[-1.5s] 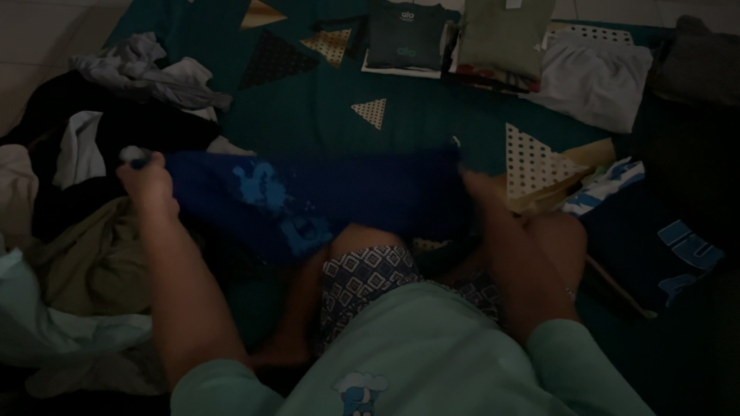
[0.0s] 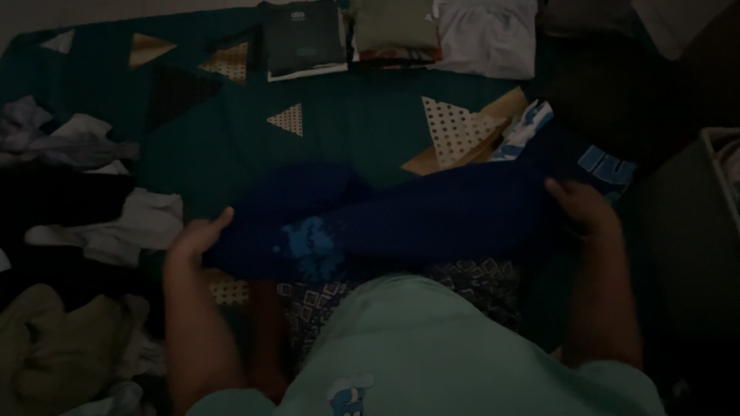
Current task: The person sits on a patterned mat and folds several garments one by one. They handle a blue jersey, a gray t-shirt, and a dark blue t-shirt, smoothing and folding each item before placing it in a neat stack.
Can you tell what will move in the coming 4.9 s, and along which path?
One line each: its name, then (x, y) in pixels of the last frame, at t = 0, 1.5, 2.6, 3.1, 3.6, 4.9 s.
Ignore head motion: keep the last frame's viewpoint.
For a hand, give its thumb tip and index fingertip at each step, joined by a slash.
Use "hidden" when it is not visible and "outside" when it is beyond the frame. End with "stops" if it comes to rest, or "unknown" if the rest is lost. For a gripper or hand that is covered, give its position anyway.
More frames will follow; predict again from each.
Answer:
dark blue t-shirt with light blue print: (387, 220) (376, 101) (396, 128) (316, 19) (404, 179) (399, 162)
left hand: (233, 207)/(207, 224) (111, 93)/(116, 92) (123, 88)/(83, 78) (39, 63)/(6, 37) (240, 223)/(228, 232) (203, 155)/(214, 170)
right hand: (551, 184)/(563, 190) (609, 56)/(610, 49) (623, 30)/(627, 15) (611, 59)/(615, 43) (562, 184)/(575, 185) (583, 123)/(592, 122)

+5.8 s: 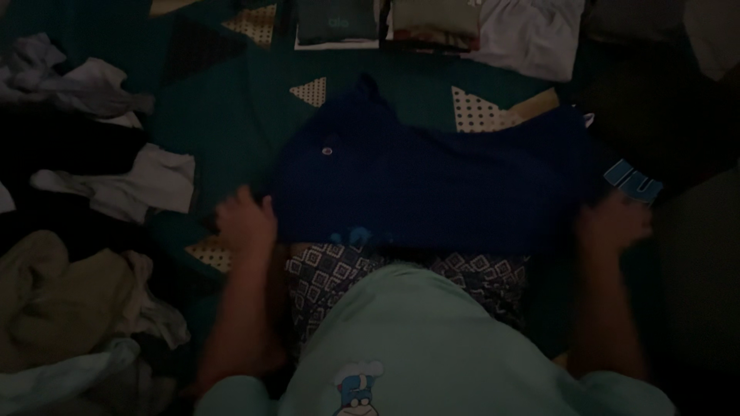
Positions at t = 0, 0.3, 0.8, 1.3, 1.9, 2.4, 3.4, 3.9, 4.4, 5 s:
dark blue t-shirt with light blue print: (428, 185) (434, 200) (424, 199) (430, 196) (422, 208) (415, 204) (406, 182) (407, 183) (417, 199) (419, 195)
left hand: (268, 194)/(250, 188) (374, 236)/(376, 216) (352, 221)/(361, 215) (300, 197)/(285, 200) (334, 115)/(334, 108) (359, 94)/(352, 85) (352, 72)/(341, 61) (352, 43)/(330, 30) (345, 72)/(331, 68) (295, 26)/(301, 28)
right hand: (580, 201)/(615, 191) (393, 172)/(406, 157) (356, 170)/(358, 151) (386, 236)/(373, 234) (517, 132)/(517, 122) (394, 120)/(385, 116) (388, 89)/(388, 93) (396, 76)/(397, 82) (507, 122)/(525, 110) (567, 135)/(571, 130)

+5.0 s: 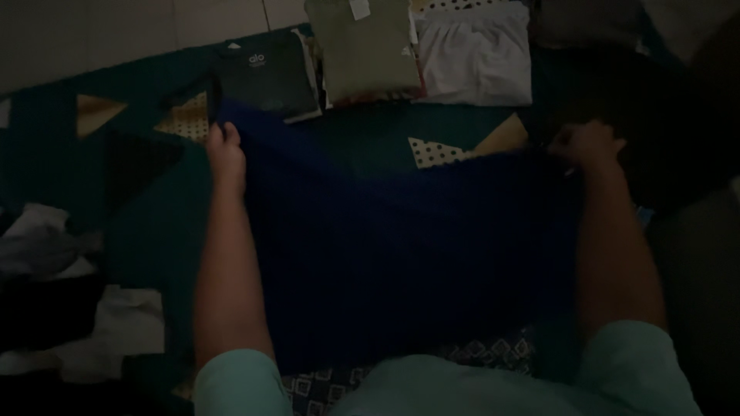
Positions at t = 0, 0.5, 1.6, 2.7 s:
dark blue t-shirt with light blue print: (410, 260) (410, 282) (419, 277) (430, 307)
left hand: (229, 121)/(237, 118) (218, 158)/(212, 151) (228, 247)/(219, 251) (283, 395)/(279, 357)
right hand: (551, 153)/(553, 144) (589, 163)/(589, 150) (591, 190)/(590, 188) (346, 315)/(336, 288)

